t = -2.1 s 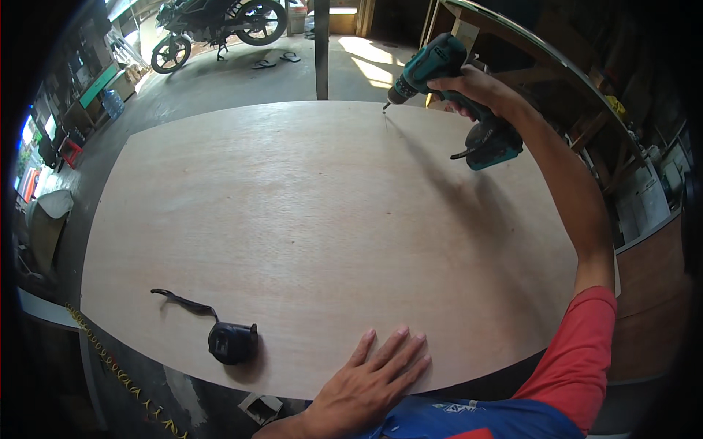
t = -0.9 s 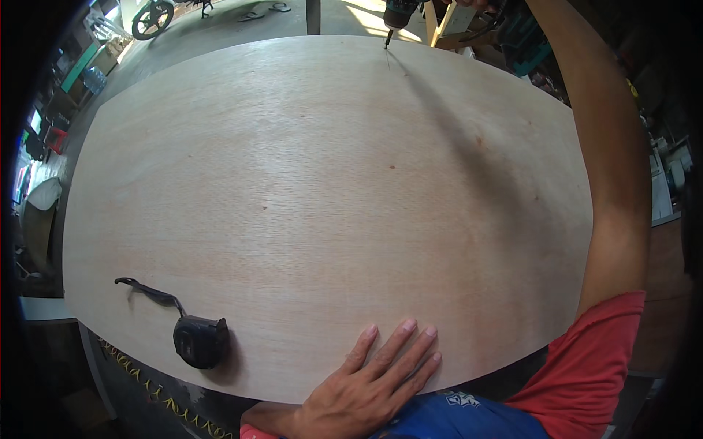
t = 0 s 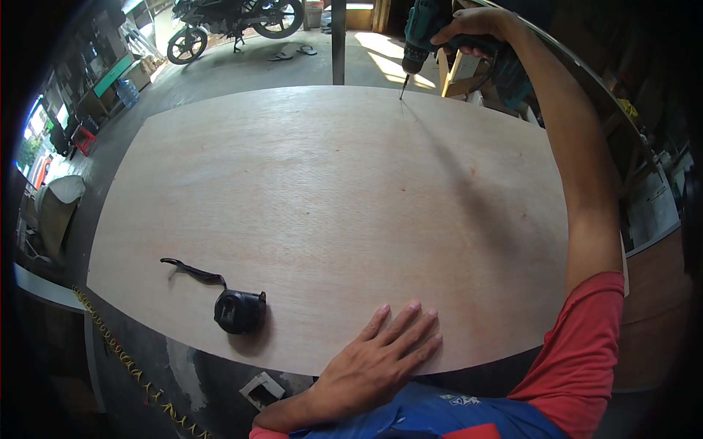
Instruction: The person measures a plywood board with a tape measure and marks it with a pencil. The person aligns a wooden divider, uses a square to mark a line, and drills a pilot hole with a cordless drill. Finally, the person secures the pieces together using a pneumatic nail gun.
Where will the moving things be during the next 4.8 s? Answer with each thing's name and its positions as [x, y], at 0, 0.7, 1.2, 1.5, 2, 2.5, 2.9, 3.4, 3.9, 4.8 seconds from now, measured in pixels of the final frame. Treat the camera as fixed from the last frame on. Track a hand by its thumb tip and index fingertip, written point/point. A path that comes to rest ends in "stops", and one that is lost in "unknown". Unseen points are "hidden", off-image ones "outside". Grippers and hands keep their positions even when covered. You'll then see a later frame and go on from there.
teal cordless drill: [461, 40] [642, 324] [499, 390] [454, 385] hidden hidden hidden hidden hidden hidden
left hand: [414, 369]/[439, 334] [406, 348]/[438, 318] [375, 352]/[384, 315] [375, 326]/[379, 304] [371, 323]/[379, 307] [373, 330]/[380, 334] [369, 323]/[379, 325] [373, 335]/[385, 308] [378, 325]/[384, 308] [372, 327]/[384, 316]
right hand: [440, 46]/[448, 49] [652, 335]/[650, 332] [492, 392]/[502, 389] [455, 383]/[465, 381] outside/[376, 423] outside/[370, 406] [384, 392]/[402, 389] [402, 348]/[411, 343] [401, 354]/[409, 346] [400, 350]/[421, 341]

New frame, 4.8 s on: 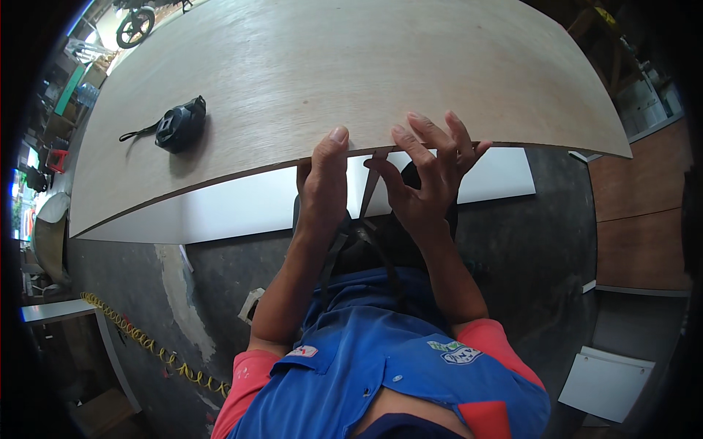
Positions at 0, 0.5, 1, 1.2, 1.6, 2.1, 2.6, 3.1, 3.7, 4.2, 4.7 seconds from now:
white wooden divider panel: [370, 184] [374, 177] [373, 172] [377, 176] [373, 190] [373, 183] [374, 167] [374, 159] [372, 207] [368, 193] [364, 181]
left hand: [331, 128]/[347, 125] [322, 135]/[335, 117] [382, 174]/[362, 139] [368, 160]/[363, 137] [372, 151]/[357, 123] [373, 151]/[360, 127] [383, 147]/[368, 127] [382, 140]/[376, 118] [380, 145]/[370, 121] [382, 139]/[363, 120] [267, 302]/[264, 296]
right hand: [373, 156]/[394, 133] [394, 148]/[410, 121] [428, 131]/[435, 120] [411, 140]/[421, 119] [395, 142]/[408, 121] [396, 142]/[410, 122] [396, 140]/[406, 118] [410, 138]/[436, 119] [405, 140]/[436, 122] [400, 130]/[415, 106] [418, 108]/[429, 92]

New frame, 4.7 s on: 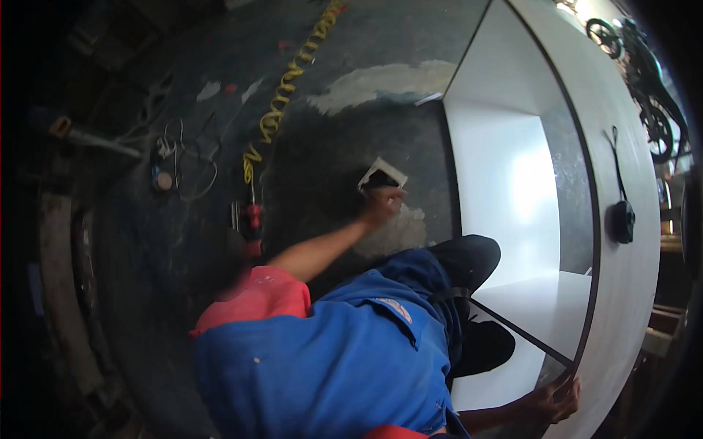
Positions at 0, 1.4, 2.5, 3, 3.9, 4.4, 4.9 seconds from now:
red pneumatic nail gun: [250, 228] [348, 177] [504, 345] [500, 429] [493, 403] [498, 424] [561, 426]
left hand: [395, 198]/[401, 195] [336, 174]/[335, 166] [348, 294]/[362, 283] [568, 348]/[600, 351] [563, 345]/[587, 350] [567, 345]/[592, 353] [567, 349]/[584, 349]
right hand: [572, 367]/[579, 373] [511, 334]/[509, 339] [468, 320]/[457, 308] [490, 429]/[476, 418] [476, 403]/[485, 398] [481, 424]/[493, 419] outside/[562, 437]

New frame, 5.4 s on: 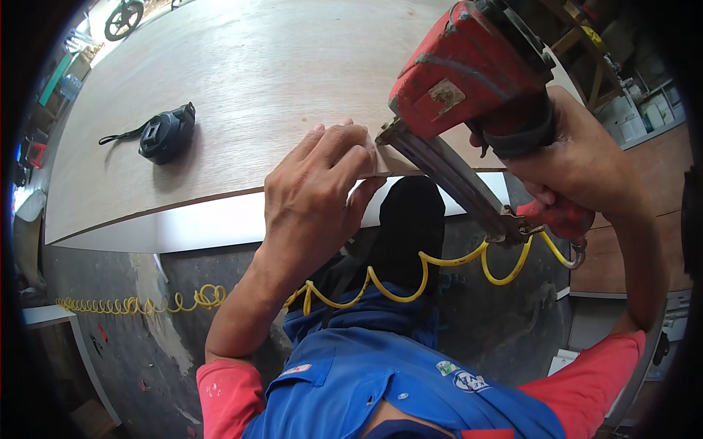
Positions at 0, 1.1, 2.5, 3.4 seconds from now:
red pneumatic nail gun: [472, 115] [467, 113] [471, 96] [171, 277]
left hand: [374, 174]/[364, 161] [374, 176]/[366, 165] [372, 173]/[359, 141] [262, 341]/[208, 318]
right hand: [508, 162]/[484, 136] [506, 150]/[491, 141] [506, 124]/[496, 108] [226, 348]/[206, 322]

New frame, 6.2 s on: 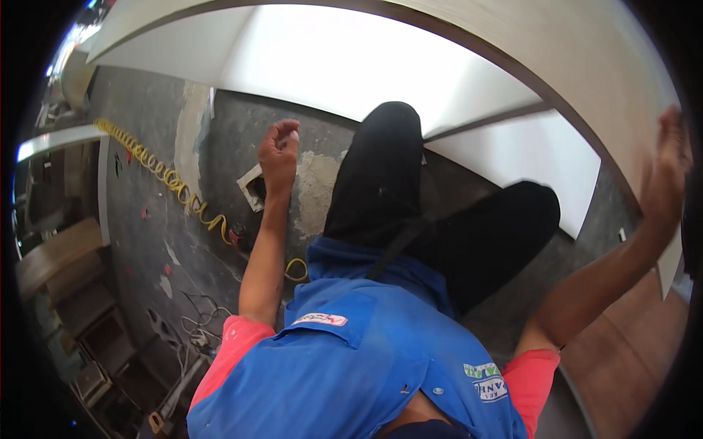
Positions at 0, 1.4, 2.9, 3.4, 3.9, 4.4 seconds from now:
black pencil: hidden [622, 79] hidden [497, 330] [586, 264] [638, 121]
right hand: [657, 103]/[647, 110] [626, 94]/[625, 105] [334, 307]/[329, 306] [509, 322]/[501, 309] [586, 268]/[589, 262] [612, 115]/[610, 105]

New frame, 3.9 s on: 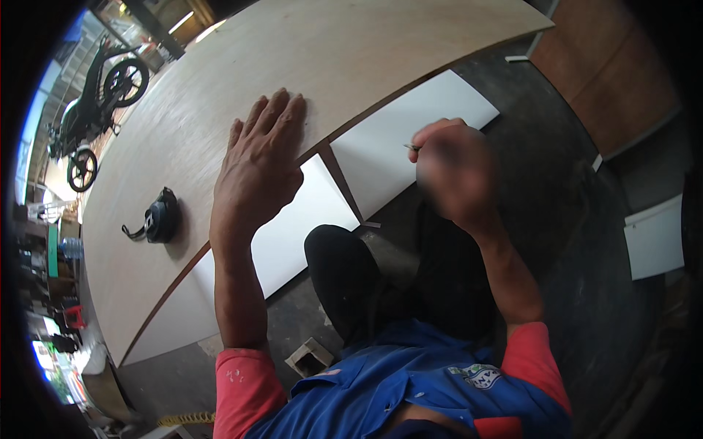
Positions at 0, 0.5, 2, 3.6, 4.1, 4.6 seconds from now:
black pencil: [420, 148] [332, 90] [328, 107] hidden hidden hidden
left hand: [277, 158]/[293, 95] [253, 191]/[252, 120] unknown
right hand: [422, 149]/[419, 145] [325, 113]/[322, 110] [325, 130]/[322, 128] [280, 54]/[270, 56] [295, 32]/[285, 33] [295, 50]/[295, 40]

